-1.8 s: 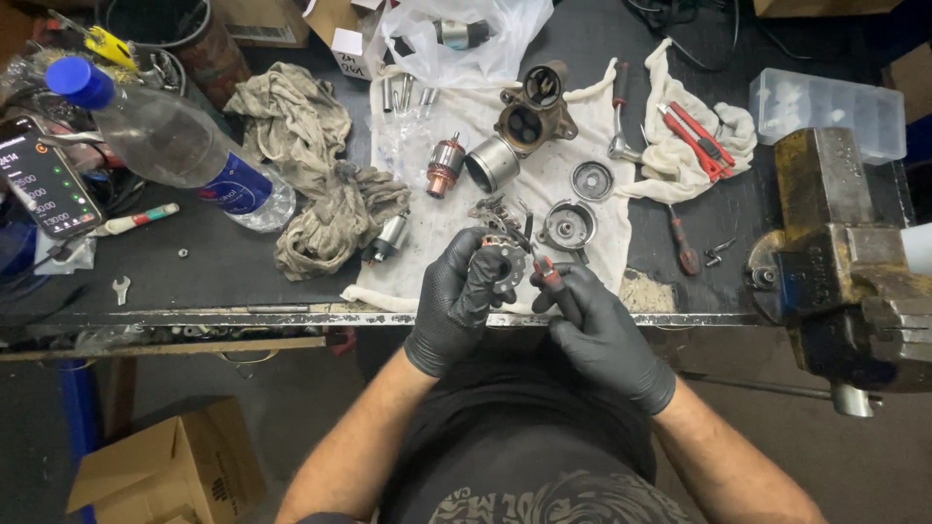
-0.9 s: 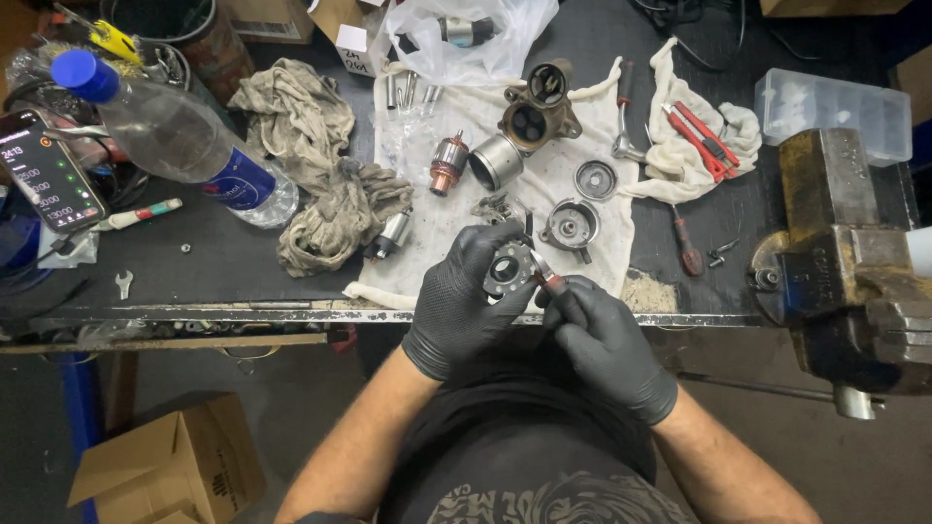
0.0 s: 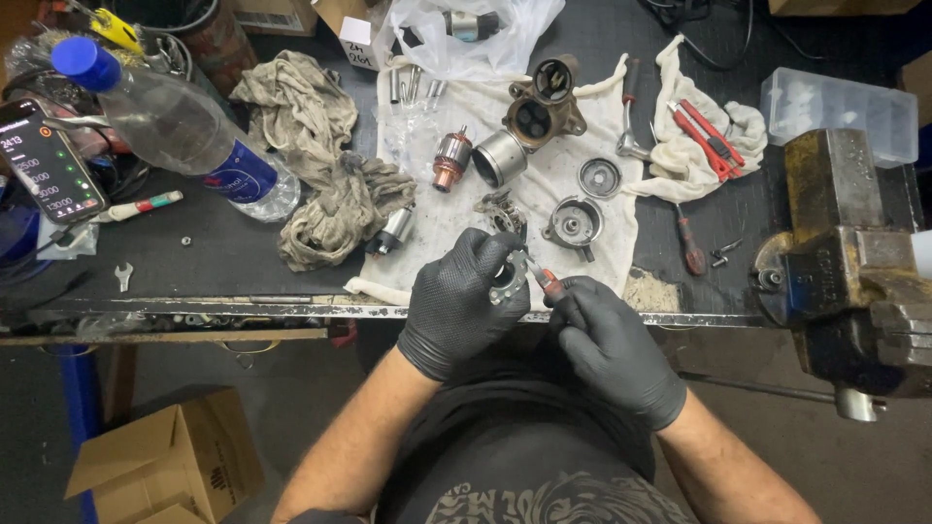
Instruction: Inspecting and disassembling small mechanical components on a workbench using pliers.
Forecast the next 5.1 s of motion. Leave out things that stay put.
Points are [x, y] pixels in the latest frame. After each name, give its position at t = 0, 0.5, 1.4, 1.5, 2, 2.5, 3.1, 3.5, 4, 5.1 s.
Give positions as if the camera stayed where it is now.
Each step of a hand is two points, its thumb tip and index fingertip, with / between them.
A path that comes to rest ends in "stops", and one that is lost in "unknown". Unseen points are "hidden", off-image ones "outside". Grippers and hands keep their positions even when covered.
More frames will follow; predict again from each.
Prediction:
red and black handled pliers: [556, 293] [552, 290] [552, 280] [552, 284] [567, 297] [567, 296] [565, 297] [557, 278] [544, 265] [547, 289]
round brush holder with terminal lead: [505, 275] [505, 275] [509, 270] [505, 271] [510, 281] [512, 283] [518, 286] [518, 275] [506, 256] [493, 304]
left hand: [529, 277]/[520, 245] [530, 280]/[519, 246] [519, 264]/[518, 244] [522, 262]/[520, 240] [538, 275]/[528, 249] [544, 285]/[529, 250] [544, 283]/[529, 257] [530, 263]/[521, 245] [513, 240]/[513, 225] [518, 256]/[521, 268]
right hand: [566, 331]/[557, 326] [523, 317]/[533, 287] [535, 288]/[542, 273] [538, 292]/[565, 278] [544, 324]/[548, 315] [551, 321]/[562, 317] [528, 323]/[540, 304] [536, 305]/[544, 290] [539, 263]/[553, 265] [532, 296]/[545, 277]

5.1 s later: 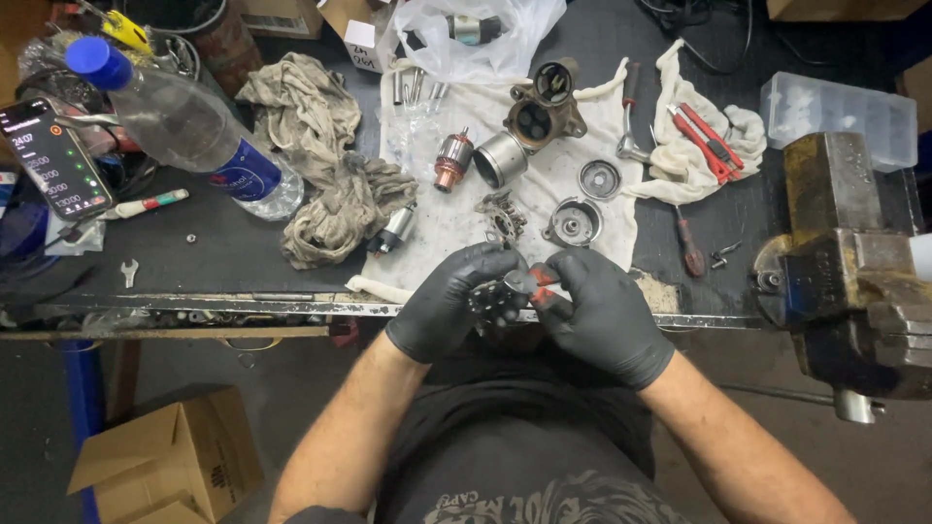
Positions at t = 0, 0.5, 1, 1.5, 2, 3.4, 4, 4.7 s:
red and black handled pliers: [548, 287] [544, 265] [547, 261] [574, 283] [567, 282] [565, 281] [573, 274] [564, 281]
round brush holder with terminal lead: [494, 300] [500, 280] [504, 277] [506, 289] [504, 291] [515, 289] [523, 286] [509, 294]
left hand: [519, 253]/[522, 265] [512, 229]/[515, 254] [516, 223]/[518, 250] [529, 232]/[537, 267] [524, 233]/[540, 267] [538, 244]/[534, 266] stops
right hand: [532, 293]/[545, 275] [546, 271]/[560, 258] [550, 264]/[551, 238] [566, 292]/[559, 276] [577, 296]/[578, 288] [556, 285]/[572, 272] [575, 276]/[576, 256] [561, 292]/[573, 281]

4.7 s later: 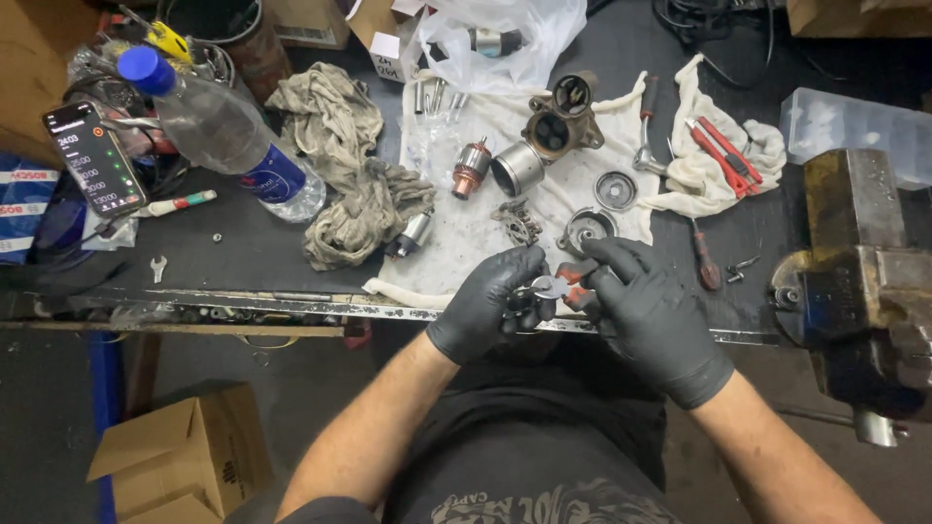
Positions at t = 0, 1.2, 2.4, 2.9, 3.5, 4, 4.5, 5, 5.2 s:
red and black handled pliers: [577, 288] [581, 304] [556, 279] [585, 311] [574, 318] [574, 308] stops
round brush holder with terminal lead: [523, 300] [532, 307] [517, 292] [509, 290] [514, 282] [524, 291] stops
left hand: [547, 251]/[548, 284] [558, 266]/[555, 283] [531, 240]/[534, 268] [531, 271]/[534, 270] [542, 305]/[513, 257] [560, 312]/[523, 283] [565, 322]/[524, 284] [563, 311]/[526, 286] [560, 310]/[528, 287]
right hand: [574, 300]/[586, 288] [581, 317]/[578, 272] [566, 280]/[554, 236] [572, 346]/[546, 318] [543, 340]/[549, 333] [575, 322]/[569, 299] [571, 329]/[575, 301] [570, 330]/[573, 300] [568, 335]/[567, 295]

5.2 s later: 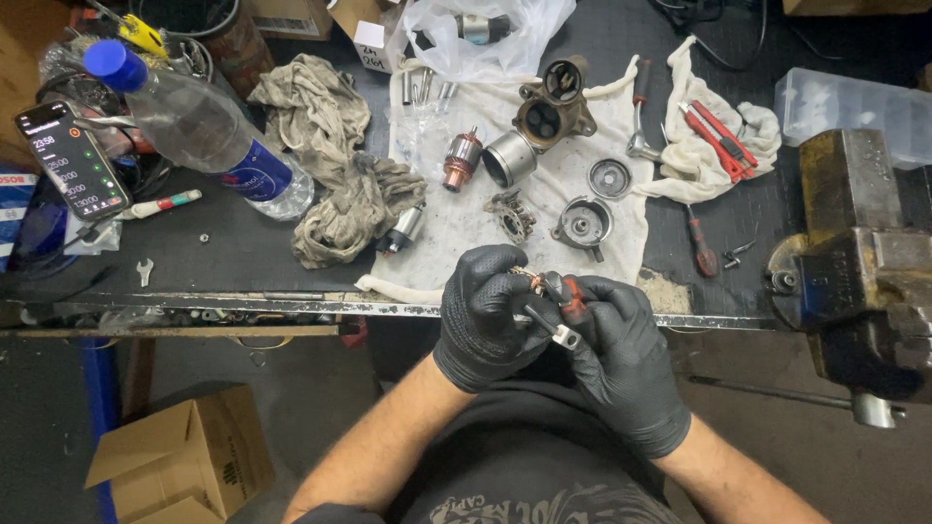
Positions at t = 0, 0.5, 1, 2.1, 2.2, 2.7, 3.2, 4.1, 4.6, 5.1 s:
round brush holder with terminal lead: [526, 288] [526, 290] [529, 294] [529, 304] [529, 304] [530, 306] [531, 306] [532, 304] [531, 293] [533, 292]
left hand: [558, 303]/[524, 281] [565, 307]/[522, 284] [560, 304]/[537, 302] [568, 322]/[536, 313] [564, 324]/[534, 318] [569, 329]/[534, 318] [566, 316]/[534, 322] [569, 317]/[539, 318] [551, 274]/[535, 266] [564, 294]/[540, 258]
right hand: [567, 329]/[565, 287] [564, 329]/[580, 311] [562, 298]/[579, 316] [561, 309]/[583, 313] [562, 309]/[584, 313] [566, 309]/[586, 315] [565, 310]/[588, 321] [565, 321]/[599, 310] [565, 287]/[579, 284] [559, 312]/[565, 298]

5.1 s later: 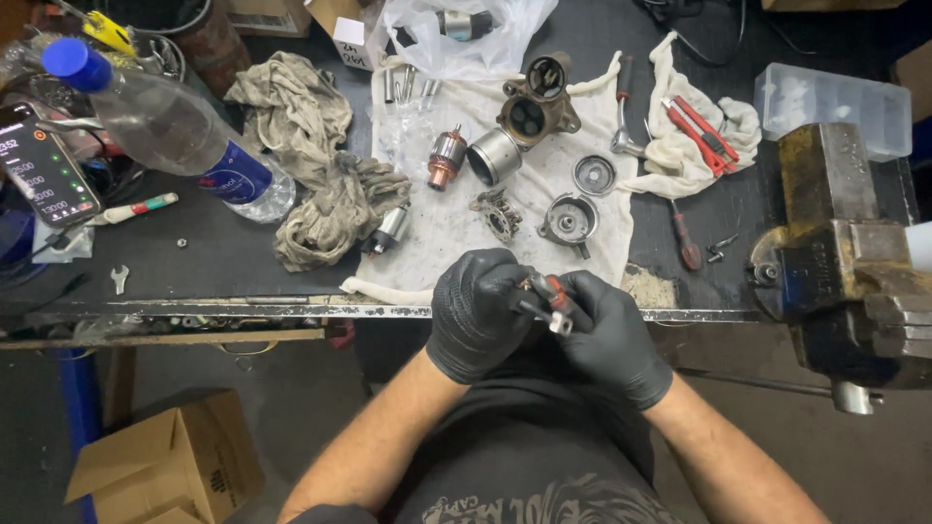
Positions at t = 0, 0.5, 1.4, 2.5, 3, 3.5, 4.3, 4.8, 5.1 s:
red and black handled pliers: [561, 298] [558, 294] [552, 287] [547, 281] [535, 284] [542, 296] [541, 304] [541, 313] [541, 317]
round brush holder with terminal lead: [521, 293] [498, 266] [504, 294] [477, 259] [491, 268] [499, 286] [506, 295] [498, 312] [490, 327]
left hand: [552, 295]/[528, 258] [519, 270]/[496, 229] [533, 262]/[513, 275] [496, 232]/[494, 238] [513, 221]/[499, 230] [537, 255]/[512, 257] [535, 270]/[510, 275] [524, 328]/[494, 290] [524, 358]/[484, 284]
right hand: [548, 311]/[554, 297] [552, 320]/[548, 298] [538, 280]/[545, 275] [528, 298]/[539, 300] [513, 302]/[514, 291] [532, 292]/[513, 250] [534, 299]/[535, 296] [545, 328]/[521, 287] [530, 318]/[542, 321]

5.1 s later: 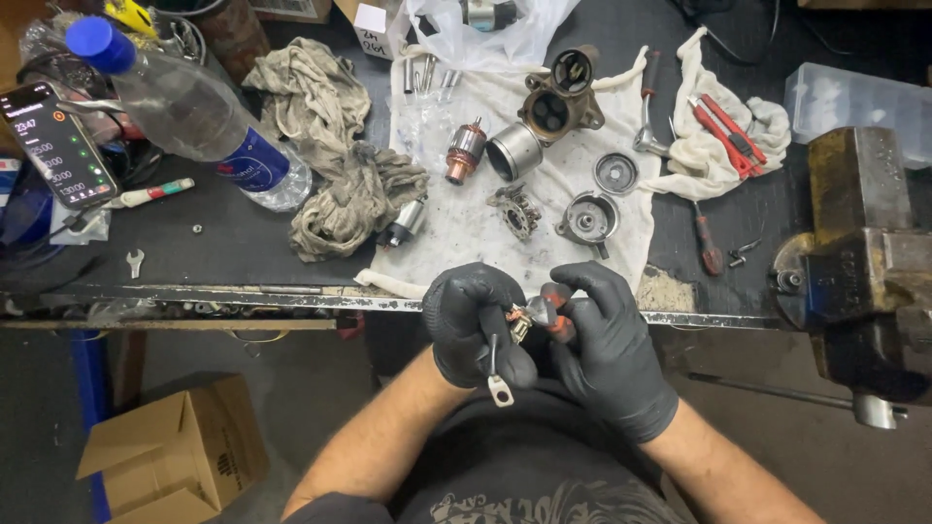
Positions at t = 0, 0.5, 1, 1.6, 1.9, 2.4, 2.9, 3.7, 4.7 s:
red and black handled pliers: [559, 314] [560, 319] [562, 305] [552, 313] [553, 312] [549, 301] [549, 286] [546, 284] [535, 245]
round brush holder with terminal lead: [508, 323] [511, 322] [511, 315] [502, 302] [504, 304] [500, 301] [501, 278] [507, 273] [505, 231]
left hand: [543, 356]/[503, 279] [542, 349]/[507, 279] [537, 349]/[501, 280] [516, 327]/[484, 256] [508, 330]/[491, 256] [515, 332]/[506, 273] [528, 296]/[518, 255] [543, 284]/[511, 253] [509, 210]/[500, 213]
right hand: [547, 315]/[559, 319] [539, 328]/[570, 331] [546, 321]/[568, 323] [556, 328]/[559, 308] [561, 336]/[561, 310] [548, 306]/[566, 300] [539, 298]/[551, 279] [525, 304]/[538, 292] [527, 264]/[537, 254]

